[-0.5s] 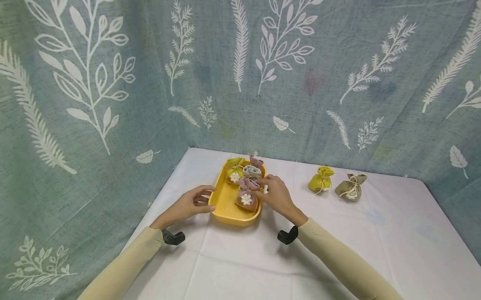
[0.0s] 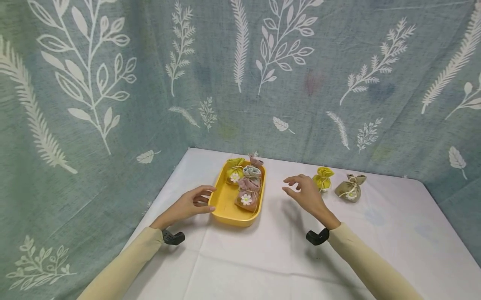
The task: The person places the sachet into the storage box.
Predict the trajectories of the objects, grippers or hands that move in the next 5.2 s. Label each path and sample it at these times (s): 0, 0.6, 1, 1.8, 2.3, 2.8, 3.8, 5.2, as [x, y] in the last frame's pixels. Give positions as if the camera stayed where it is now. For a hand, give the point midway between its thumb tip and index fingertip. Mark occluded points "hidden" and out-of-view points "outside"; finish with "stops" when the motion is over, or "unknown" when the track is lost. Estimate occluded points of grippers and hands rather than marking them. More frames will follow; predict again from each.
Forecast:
olive-brown sachet with white daisy: [350, 188] [350, 188] [350, 188] [350, 189] [349, 189] [351, 190] [345, 191] [309, 181]
right hand: [274, 185] [312, 184] [338, 188] [347, 184] [345, 185] [345, 188] [339, 187] [300, 180]

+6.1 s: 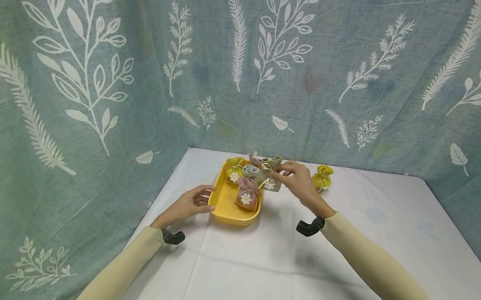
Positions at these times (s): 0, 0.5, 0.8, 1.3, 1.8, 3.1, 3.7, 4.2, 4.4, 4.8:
olive-brown sachet with white daisy: [268, 176] [243, 179] [233, 180] [230, 175] [226, 183] stops
right hand: [261, 174] [238, 180] [228, 181] [221, 175] [221, 175] [276, 179] [310, 181] [320, 174] [318, 173] [313, 177]

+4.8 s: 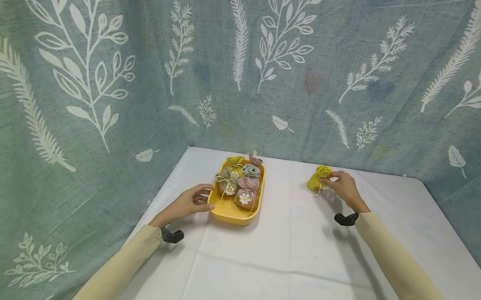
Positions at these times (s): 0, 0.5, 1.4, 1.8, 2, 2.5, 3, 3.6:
yellow drawstring sachet: [319, 179] [319, 179] [310, 180] [301, 181] [297, 181] [286, 183] [273, 185] [248, 191]
right hand: [313, 178] [314, 177] [304, 177] [294, 178] [291, 178] [279, 181] [264, 183] [243, 192]

